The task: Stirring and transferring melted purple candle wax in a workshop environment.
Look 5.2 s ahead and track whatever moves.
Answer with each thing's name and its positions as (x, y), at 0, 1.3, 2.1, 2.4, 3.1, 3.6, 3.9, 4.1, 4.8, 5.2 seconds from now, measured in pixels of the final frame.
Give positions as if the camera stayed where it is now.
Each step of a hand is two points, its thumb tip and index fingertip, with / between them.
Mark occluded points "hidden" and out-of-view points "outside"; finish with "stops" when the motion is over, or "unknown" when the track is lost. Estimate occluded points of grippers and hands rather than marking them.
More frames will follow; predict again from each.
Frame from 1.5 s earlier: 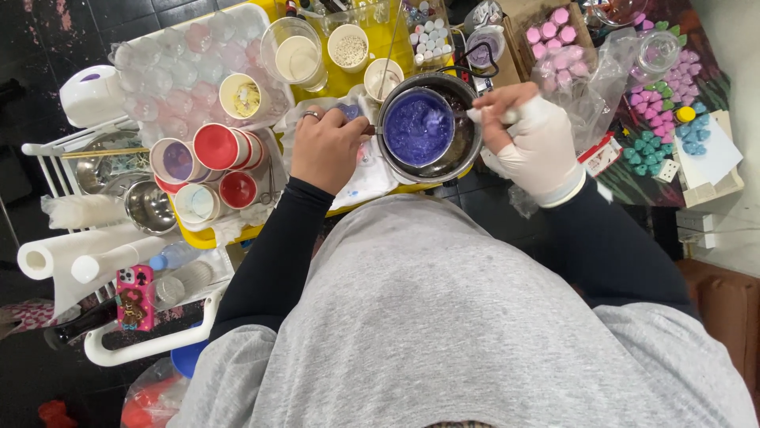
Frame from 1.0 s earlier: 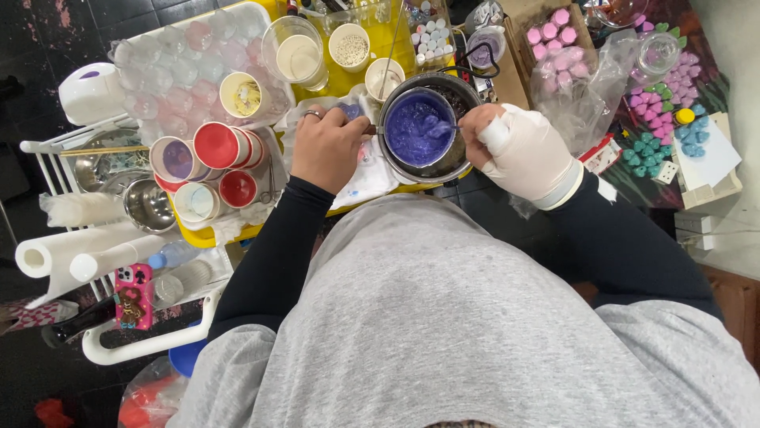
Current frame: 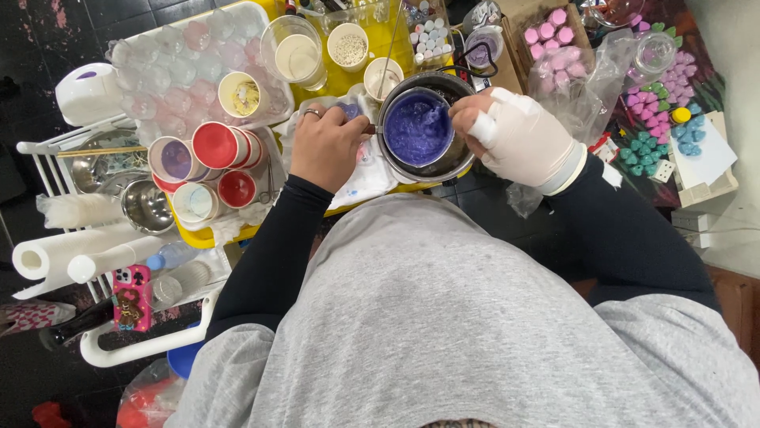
metal stirring spoon with white handle: (454, 111) (456, 112) (459, 123) (457, 131) (448, 142) (464, 112) (453, 99) (435, 87) (387, 106) (392, 151)
right hand: (463, 138)/(463, 128) (472, 133)/(466, 126) (459, 138)/(464, 126) (450, 134)/(461, 120) (433, 146)/(447, 142) (459, 106)/(474, 98) (445, 95)/(458, 89) (429, 76)/(437, 66) (384, 111)/(379, 100) (402, 149)/(384, 154)

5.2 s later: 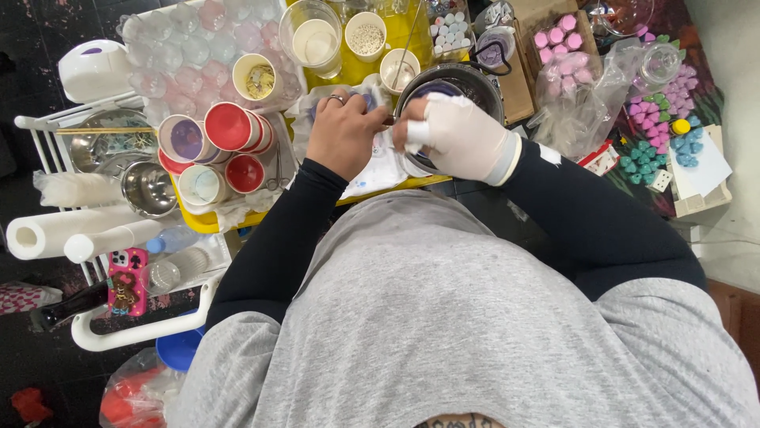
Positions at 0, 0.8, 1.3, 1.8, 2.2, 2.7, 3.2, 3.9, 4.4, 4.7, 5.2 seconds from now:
small metal saucepan with wooden handle: (430, 109) (432, 122) (430, 120) (425, 116) (429, 120) (425, 121) (414, 131) (430, 121) (412, 130) (426, 107) (428, 119)
metal stirring spoon with white handle: (410, 143) (484, 108) (477, 91) (439, 145) (477, 105) (447, 81) (406, 96) (464, 89) (413, 97) (420, 150) (474, 104)
right hand: (419, 142)/(402, 145) (481, 120)/(487, 113) (471, 81)/(488, 76) (442, 143)/(428, 143) (464, 111)/(473, 103) (429, 74)/(441, 68) (399, 95)/(399, 87) (454, 89)/(464, 76) (401, 97)/(408, 87) (427, 143)/(410, 145) (478, 100)/(492, 88)

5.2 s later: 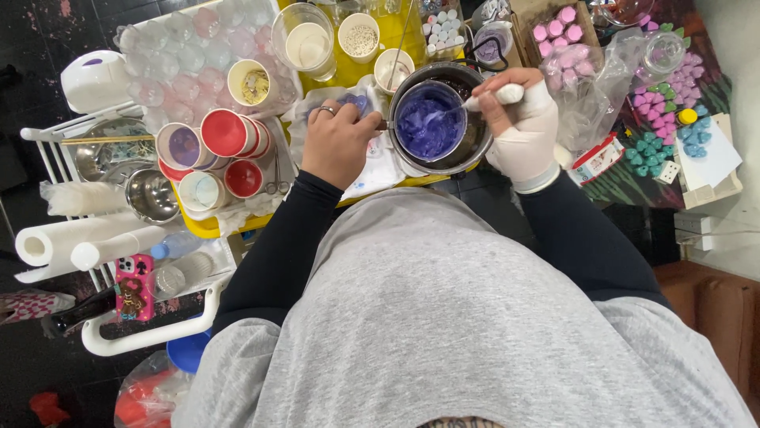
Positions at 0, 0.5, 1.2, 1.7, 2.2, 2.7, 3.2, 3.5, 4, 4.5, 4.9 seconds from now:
metal stirring spoon with white handle: (473, 105) (426, 87) (459, 151) (478, 100) (471, 115) (460, 93) (457, 100) (469, 118) (448, 98) (460, 119) (435, 133)
right hand: (477, 101)/(490, 88) (413, 82)/(426, 75) (456, 165)/(457, 155) (486, 92)/(507, 75) (475, 123)/(486, 108) (459, 88)/(478, 73) (463, 95)/(481, 84) (464, 122)/(482, 114) (434, 101)/(447, 95) (458, 130)/(468, 124) (425, 142)/(435, 133)

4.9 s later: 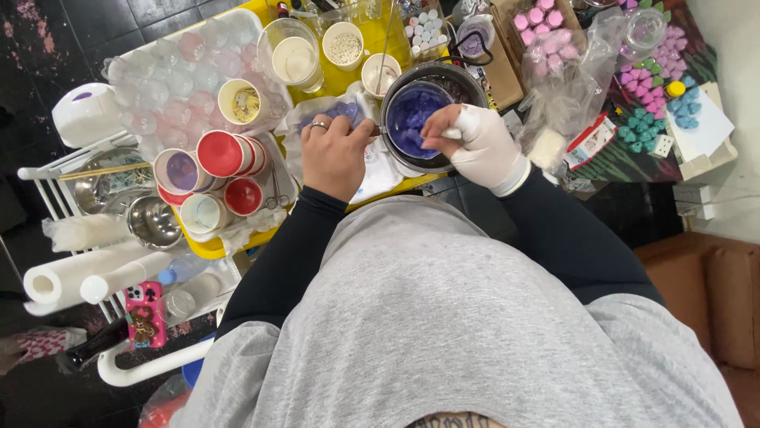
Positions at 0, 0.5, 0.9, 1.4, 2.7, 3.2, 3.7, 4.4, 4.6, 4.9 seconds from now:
metal stirring spoon with white handle: (435, 133) (445, 125) (457, 113) (467, 116) (459, 120) (458, 104) (439, 143) (460, 104) (456, 106) (456, 100)
left hand: (370, 138)/(371, 127) (369, 135)/(369, 127) (369, 135)/(372, 124) (372, 135)/(374, 132) (366, 148)/(370, 140) (369, 148)/(369, 141) (371, 149)/(369, 142) (362, 144)/(302, 113) (360, 143)/(342, 118) (339, 128)/(345, 115)
right hand: (426, 142)/(435, 133) (437, 133)/(446, 127) (451, 120)/(464, 113) (458, 114)/(475, 116) (454, 102)/(468, 90) (456, 111)/(469, 110) (433, 149)/(444, 136) (464, 109)/(480, 92) (461, 109)/(476, 95) (466, 103)/(480, 86)

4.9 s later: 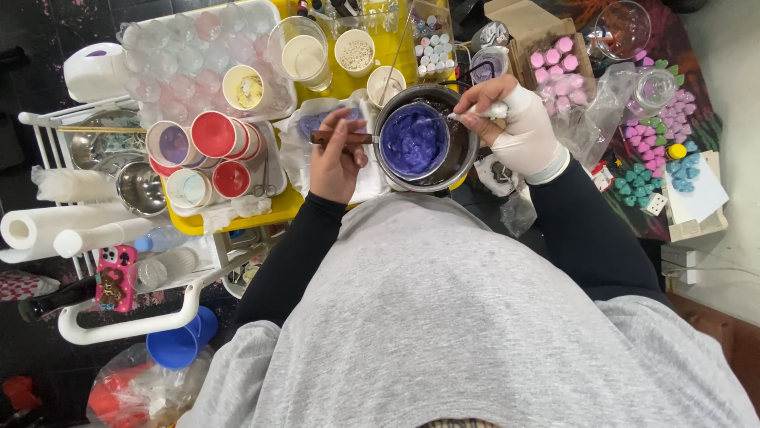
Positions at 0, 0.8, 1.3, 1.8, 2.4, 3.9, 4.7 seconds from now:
metal stirring spoon with white handle: (456, 115) (423, 122) (450, 112) (423, 106) (447, 106) (448, 85) (452, 103)
left hand: (339, 124)/(347, 113) (330, 113)/(341, 137) (331, 113)/(342, 137) (331, 113)/(340, 136) (333, 111)/(340, 133) stops
right hand: (465, 120)/(481, 107) (424, 130)/(437, 124) (447, 117)/(453, 110) (427, 113)/(422, 101) (444, 112)/(448, 97) (453, 78)/(467, 70) (467, 101)/(481, 90)

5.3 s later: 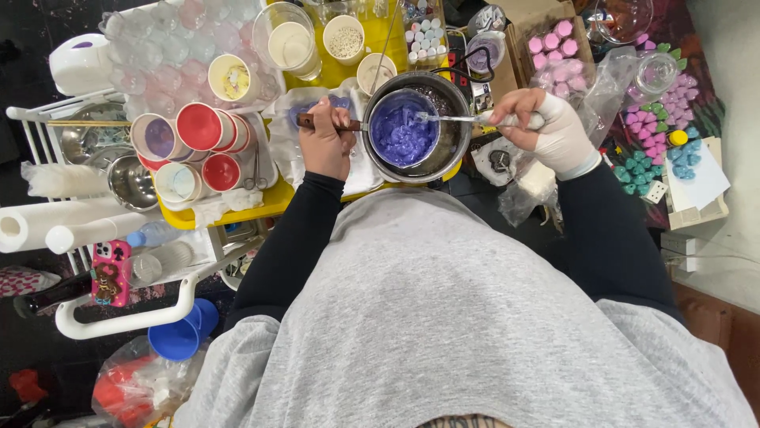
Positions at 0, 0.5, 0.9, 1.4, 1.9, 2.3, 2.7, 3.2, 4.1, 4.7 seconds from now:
metal stirring spoon with white handle: (480, 119) (474, 116) (479, 121) (495, 103) (473, 120) (467, 124) (484, 122) (483, 106) (496, 74) (497, 81)
right hand: (504, 133)/(527, 125) (501, 113)/(521, 102) (507, 105)/(520, 100) (538, 86)/(555, 78) (500, 122)/(519, 106) (488, 134)/(509, 119) (509, 129)/(530, 114) (507, 108)/(528, 91) (532, 60)/(535, 59) (532, 68)/(539, 64)

